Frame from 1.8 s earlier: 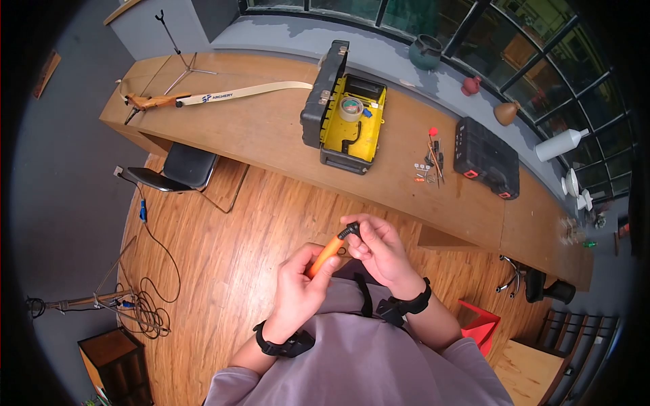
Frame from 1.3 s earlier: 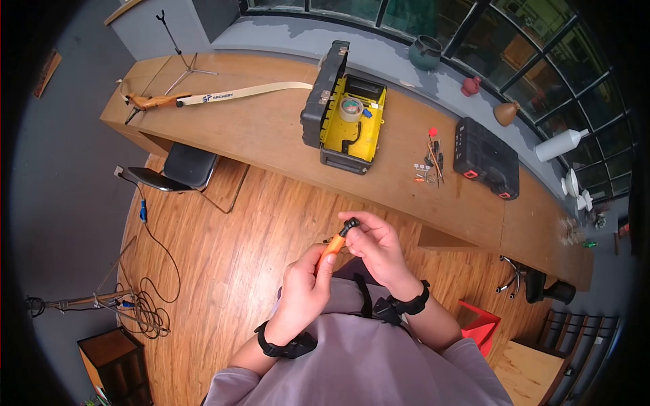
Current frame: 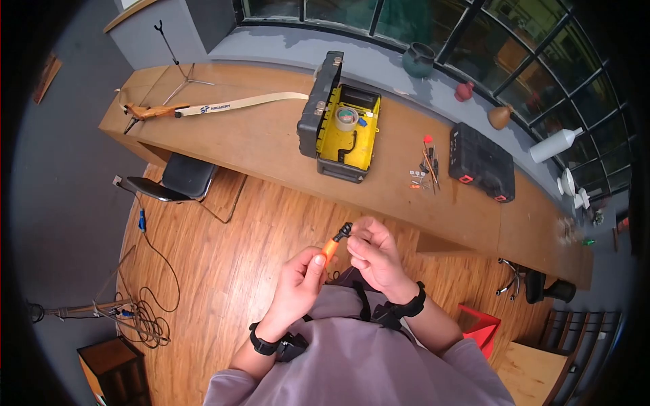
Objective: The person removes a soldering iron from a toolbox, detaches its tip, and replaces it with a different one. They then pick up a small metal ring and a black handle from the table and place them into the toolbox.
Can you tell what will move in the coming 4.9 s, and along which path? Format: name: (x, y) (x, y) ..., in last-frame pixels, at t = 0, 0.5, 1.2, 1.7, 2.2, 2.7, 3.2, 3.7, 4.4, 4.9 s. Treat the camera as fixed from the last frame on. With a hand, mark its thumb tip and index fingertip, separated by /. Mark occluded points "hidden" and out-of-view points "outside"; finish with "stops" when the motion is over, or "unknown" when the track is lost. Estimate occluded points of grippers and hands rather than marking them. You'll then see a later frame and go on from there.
orange soldering iron with black cord: (327, 253) (332, 255) (335, 253) (330, 266) (334, 259) (332, 259) (332, 253) (329, 253) (333, 255) (326, 254)
left hand: (325, 259)/(332, 267) (326, 256)/(335, 265) (330, 256)/(321, 256) (340, 272)/(332, 264) (325, 262)/(336, 273) (335, 268)/(329, 265) (333, 260)/(320, 253) (319, 260)/(316, 262) (323, 267)/(319, 265) (322, 264)/(309, 258)
right hand: (354, 240)/(350, 228) (355, 242)/(344, 230) (358, 238)/(361, 229) (362, 240)/(352, 241) (359, 235)/(343, 241) (352, 238)/(346, 235) (358, 235)/(356, 236) (364, 228)/(343, 232) (360, 235)/(350, 238) (359, 237)/(344, 241)

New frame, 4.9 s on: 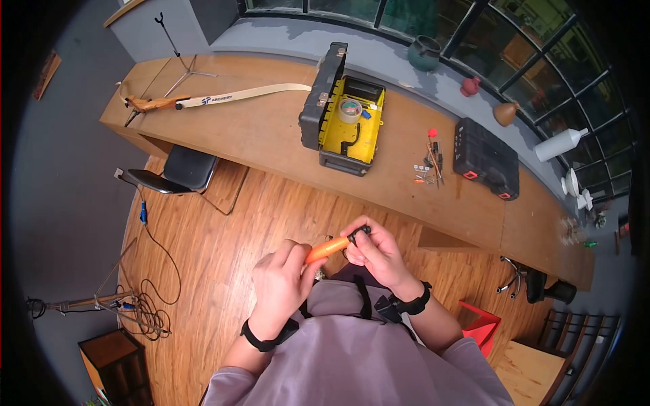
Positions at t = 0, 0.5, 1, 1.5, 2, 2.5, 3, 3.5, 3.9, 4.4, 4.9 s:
orange soldering iron with black cord: (326, 250) (331, 254) (324, 258) (326, 252) (324, 258) (327, 257) (333, 253) (337, 252) stops
left hand: (322, 260)/(309, 253) (326, 268)/(321, 265) (317, 267)/(309, 260) (314, 262)/(305, 253) (319, 270)/(313, 260) (320, 269)/(311, 260) (325, 272)/(315, 260) (321, 269)/(315, 265) (316, 269)/(309, 264) (318, 273)/(309, 260) (318, 273)/(308, 255)
right hand: (361, 233)/(345, 236) (369, 229)/(340, 239) (365, 233)/(339, 243) (364, 232)/(342, 240) (360, 234)/(338, 240) (360, 237)/(339, 243) (364, 228)/(343, 239) (365, 229)/(347, 238) (377, 223)/(351, 232) (379, 221)/(355, 230) (377, 222)/(357, 228)

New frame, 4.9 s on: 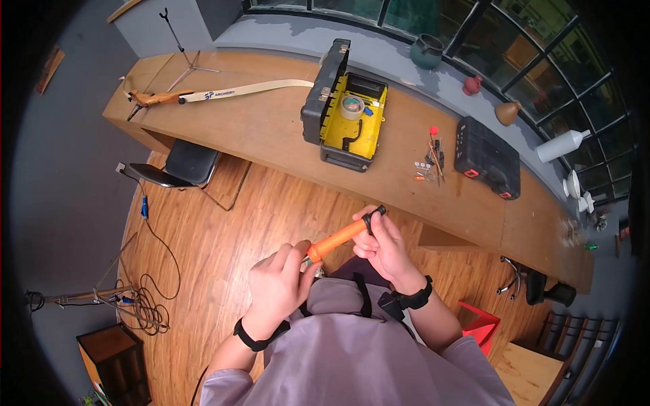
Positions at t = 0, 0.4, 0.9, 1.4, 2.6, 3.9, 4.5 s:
orange soldering iron with black cord: (336, 240) (333, 243) (338, 244) (340, 242) (342, 232) (343, 225) (341, 224)
left hand: (317, 264)/(306, 245) (309, 265)/(301, 258) (314, 269)/(313, 278) (301, 274)/(302, 281) (289, 255)/(288, 263) (288, 253)/(284, 252) (290, 253)/(285, 256)
right hand: (377, 214)/(357, 219) (372, 215)/(352, 226) (375, 214)/(356, 225) (380, 212)/(358, 221) (382, 208)/(358, 214) (381, 203)/(357, 207) (378, 206)/(355, 205)

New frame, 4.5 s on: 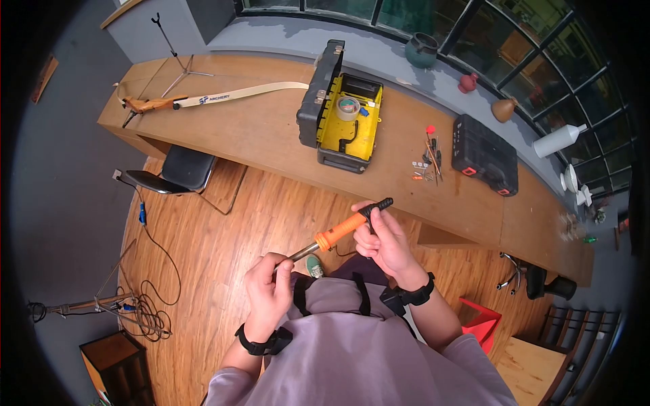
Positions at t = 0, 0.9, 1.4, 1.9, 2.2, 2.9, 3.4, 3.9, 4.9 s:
orange soldering iron with black cord: (341, 229) (340, 233) (336, 240) (336, 232) (332, 231) (337, 237) (329, 233) (337, 244) (340, 242)
left hand: (291, 260)/(286, 263) (292, 263)/(287, 259) (315, 265)/(309, 248) (311, 260)/(309, 242) (302, 260)/(302, 241) (319, 264)/(318, 252) (314, 260)/(312, 249) (316, 265)/(336, 266) (313, 257)/(321, 285)
right hand: (378, 210)/(355, 210) (370, 219)/(351, 215) (364, 229)/(348, 221) (363, 226)/(344, 218) (359, 226)/(359, 230) (363, 220)/(355, 226) (359, 222)/(354, 230) (357, 220)/(340, 227) (364, 216)/(340, 219)

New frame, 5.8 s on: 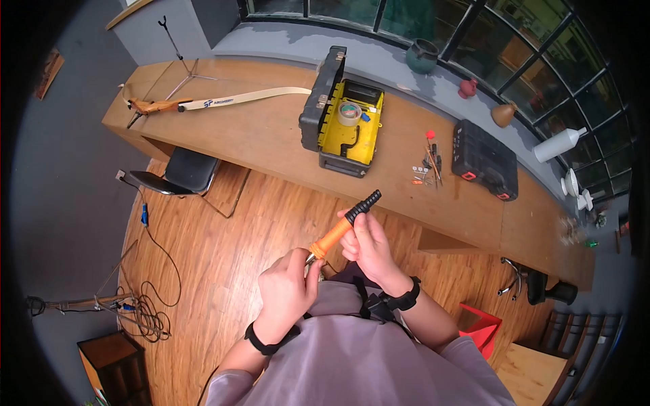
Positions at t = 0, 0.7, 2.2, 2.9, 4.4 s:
left hand: (320, 263)/(316, 274) (317, 258)/(306, 256) (305, 249)/(312, 270) (315, 257)/(316, 275) (311, 257)/(299, 261)

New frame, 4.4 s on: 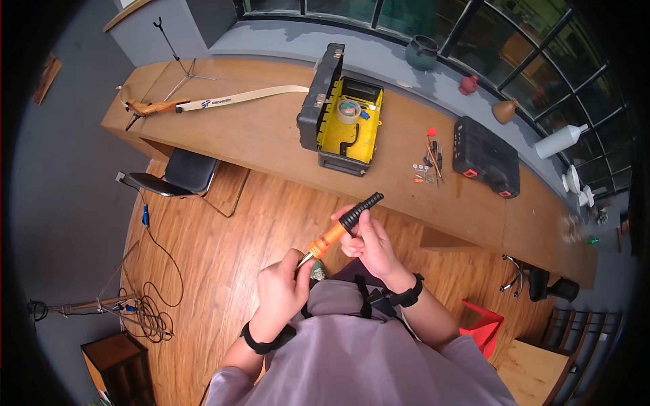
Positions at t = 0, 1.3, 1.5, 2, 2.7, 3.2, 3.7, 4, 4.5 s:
left hand: (310, 260)/(298, 264) (316, 261)/(317, 277) (315, 261)/(317, 276) (311, 258)/(313, 274) (317, 260)/(319, 270) (314, 256)/(316, 266) (308, 254)/(310, 270) (317, 257)/(309, 263) (319, 259)/(309, 263)
right hand: (365, 211)/(336, 217) (382, 203)/(339, 222) (381, 204)/(340, 228) (377, 205)/(343, 220) (365, 207)/(338, 217) (363, 208)/(338, 215) (377, 200)/(335, 221) (374, 203)/(337, 219) (373, 204)/(338, 218)

